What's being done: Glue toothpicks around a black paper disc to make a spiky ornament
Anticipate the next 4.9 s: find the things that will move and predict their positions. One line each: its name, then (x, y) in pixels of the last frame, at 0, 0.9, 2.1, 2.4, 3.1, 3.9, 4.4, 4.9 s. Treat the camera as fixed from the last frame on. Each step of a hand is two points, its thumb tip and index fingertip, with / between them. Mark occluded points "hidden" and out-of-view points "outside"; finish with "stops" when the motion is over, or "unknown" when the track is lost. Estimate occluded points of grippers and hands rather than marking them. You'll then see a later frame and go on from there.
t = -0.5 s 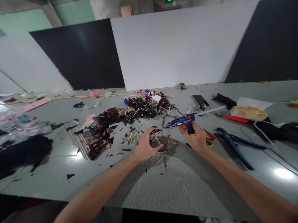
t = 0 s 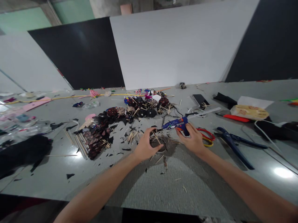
blue hot glue gun: (179, 123) (177, 125) (180, 124) (190, 119) (184, 123) stops
left hand: (162, 144)/(156, 129) (162, 145)/(156, 129) (162, 145)/(157, 129) (162, 145)/(156, 129) (164, 148)/(159, 130) (166, 152)/(162, 133) stops
right hand: (177, 129)/(180, 127) (178, 131)/(179, 127) (179, 129)/(181, 128) (186, 125)/(190, 124) (168, 133)/(169, 135) (163, 140)/(162, 143) stops

